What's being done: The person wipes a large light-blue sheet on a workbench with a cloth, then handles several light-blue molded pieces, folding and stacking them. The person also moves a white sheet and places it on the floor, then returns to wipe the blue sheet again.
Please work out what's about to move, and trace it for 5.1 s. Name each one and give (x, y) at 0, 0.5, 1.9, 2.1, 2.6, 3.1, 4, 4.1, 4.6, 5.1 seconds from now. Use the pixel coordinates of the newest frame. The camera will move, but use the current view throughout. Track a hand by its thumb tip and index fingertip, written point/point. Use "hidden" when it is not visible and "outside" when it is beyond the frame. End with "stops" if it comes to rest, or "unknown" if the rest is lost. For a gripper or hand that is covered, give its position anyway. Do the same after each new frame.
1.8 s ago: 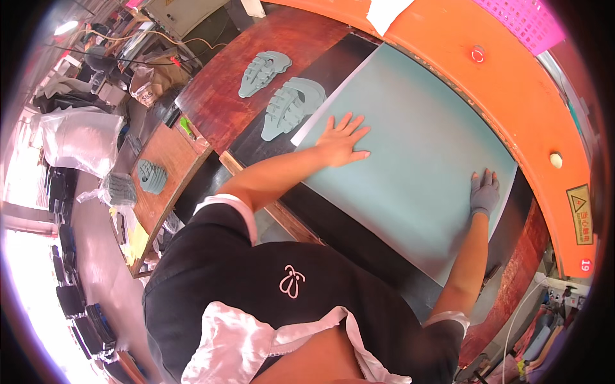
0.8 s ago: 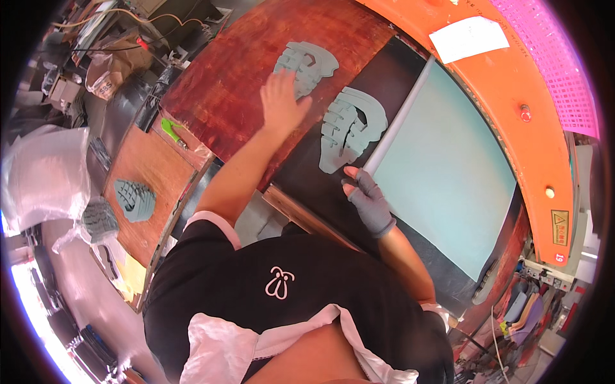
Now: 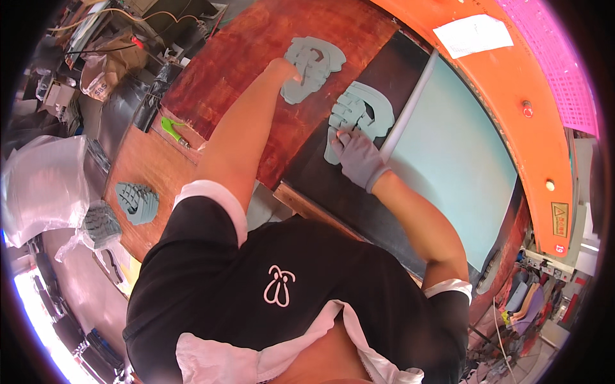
stack of light-blue cut pieces: (358, 115) (361, 110) (253, 143) (252, 151) (264, 155) (267, 169) (284, 165) (287, 164) (268, 191) (321, 163)
left hand: (299, 83)/(284, 75) (300, 81)/(291, 75) (243, 172)/(247, 164) (243, 174)/(246, 168) (243, 175)/(230, 153) (243, 175)/(246, 154) (259, 171)/(260, 156) (260, 172)/(261, 156) (251, 154)/(267, 159) (289, 163)/(309, 117)
right hand: (347, 157)/(339, 138) (340, 143)/(333, 130) (266, 117)/(278, 97) (261, 129)/(273, 115) (301, 150)/(296, 121) (298, 168)/(292, 156) (314, 156)/(314, 138) (316, 156)/(315, 137) (358, 147)/(368, 98) (322, 173)/(342, 139)

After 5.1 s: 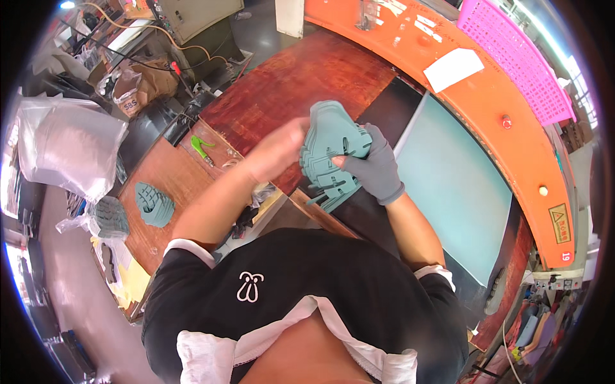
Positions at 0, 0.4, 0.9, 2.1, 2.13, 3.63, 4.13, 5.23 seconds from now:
stack of light-blue cut pieces: (333, 149) (339, 179) (339, 179) (331, 169) (331, 170) (332, 184) (331, 182) (328, 216)
left hand: (314, 132)/(326, 119) (326, 173)/(345, 143) (336, 169)/(356, 164) (344, 203)/(361, 162) (345, 202)/(359, 163) (332, 193)/(336, 198) (337, 204)/(337, 196) (350, 196)/(351, 180)
right hand: (333, 160)/(349, 137) (350, 180)/(357, 163) (357, 183)/(361, 164) (338, 192)/(347, 146) (338, 191)/(347, 145) (333, 195)/(335, 161) (339, 182)/(336, 163) (313, 174)/(307, 155)

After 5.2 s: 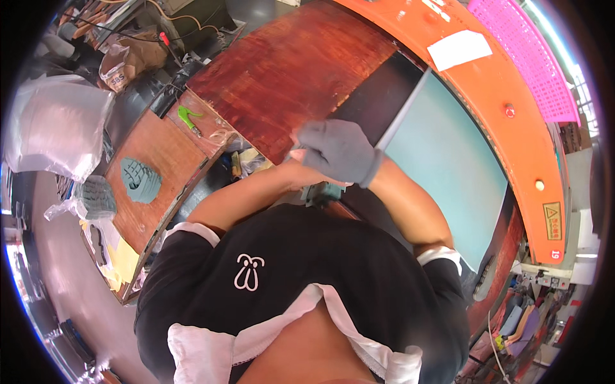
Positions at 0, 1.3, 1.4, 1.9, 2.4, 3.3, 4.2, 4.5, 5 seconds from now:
stack of light-blue cut pieces: (323, 191) (344, 154) (338, 155) (308, 182) (223, 150) (111, 105) (124, 91) (116, 88) (112, 92)
left hand: (346, 170)/(347, 153) (256, 75)/(242, 55) (288, 133)/(254, 58) (317, 187)/(303, 128) (160, 157)/(178, 79) (95, 110)/(111, 83) (115, 83)/(139, 61) (95, 93)/(116, 64) (88, 99)/(104, 69)
right hand: (308, 145)/(302, 124) (366, 125)/(359, 106) (354, 133)/(348, 116) (332, 166)/(315, 120) (310, 169)/(277, 148) (134, 97)/(140, 91) (133, 106)/(141, 95) (146, 112)/(152, 103) (152, 117)/(153, 114)

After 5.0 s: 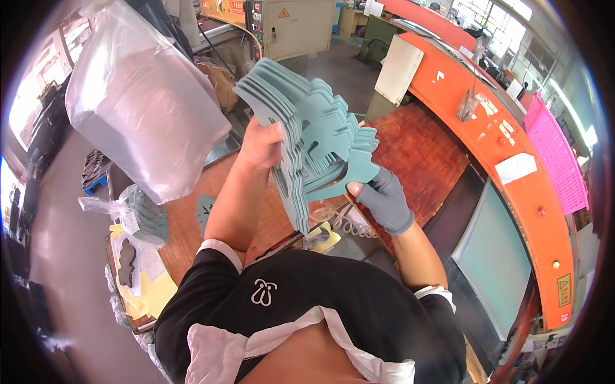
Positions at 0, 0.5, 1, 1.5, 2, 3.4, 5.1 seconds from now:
stack of light-blue cut pieces: (307, 134) (326, 140) (317, 145) (303, 162) (274, 191) (226, 224) (230, 230)
left hand: (281, 123)/(296, 100) (317, 129)/(323, 102) (325, 142)/(320, 120) (306, 156)/(303, 138) (280, 176)/(307, 178) (229, 249)/(235, 248) unknown
right hand: (351, 189)/(343, 183) (386, 178)/(367, 142) (327, 173)/(330, 136) (316, 178)/(321, 161) (318, 164)/(304, 160) (228, 199)/(230, 199) (441, 291)/(438, 283)

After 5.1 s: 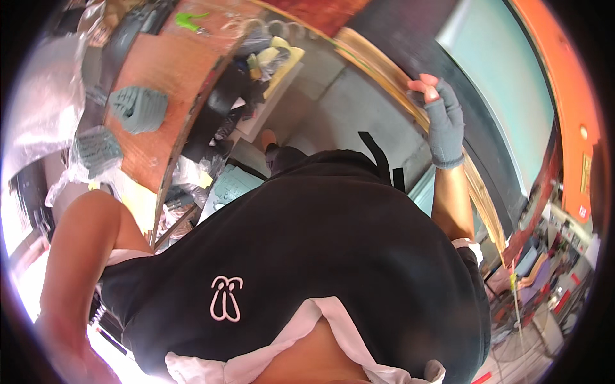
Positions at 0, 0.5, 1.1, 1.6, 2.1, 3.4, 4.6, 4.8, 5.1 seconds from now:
large light-blue sheet: (504, 82) (504, 82) (504, 82) (513, 84) (508, 97) (501, 86) (514, 86) stops
dark gray cutting die: (531, 204) (531, 204) (531, 204) (531, 204) (531, 204) (531, 204) (521, 204) (524, 206) (555, 169)
right hand: (426, 91)/(419, 79) (469, 158)/(473, 151) (467, 157)/(475, 157) (507, 157)/(517, 160) (508, 144)/(515, 148) (497, 169)/(496, 165) (517, 199)/(530, 197) (522, 199)/(533, 195) (547, 172)/(566, 161)

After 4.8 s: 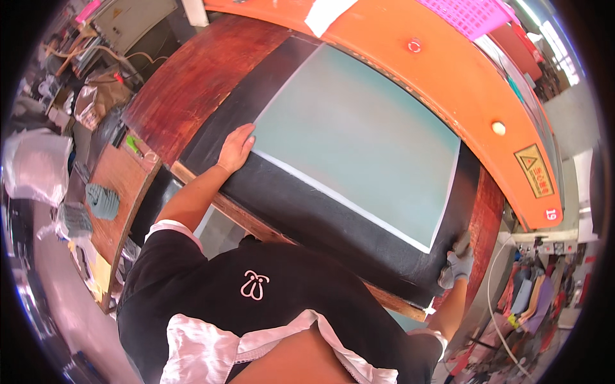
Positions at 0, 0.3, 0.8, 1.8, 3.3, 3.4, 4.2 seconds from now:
dark gray cutting die: (455, 259) (462, 202) (297, 116) (305, 125) (337, 60) (337, 60) hidden
black sliding cutting board: (344, 173) (344, 173) (344, 173) (344, 173) (368, 122) (368, 118) (389, 113)
left hand: (253, 139)/(253, 126) (254, 140)/(254, 128) (257, 148)/(260, 130) (302, 87)/(311, 90) (303, 114)/(295, 109) (306, 109)/(297, 105) (316, 69)/(311, 69)
right hand: (450, 253)/(468, 242) (451, 211)/(474, 182) (308, 137)/(278, 126) (270, 159)/(302, 134) (361, 141)/(366, 146) (369, 137)/(372, 142) (399, 119)/(401, 127)

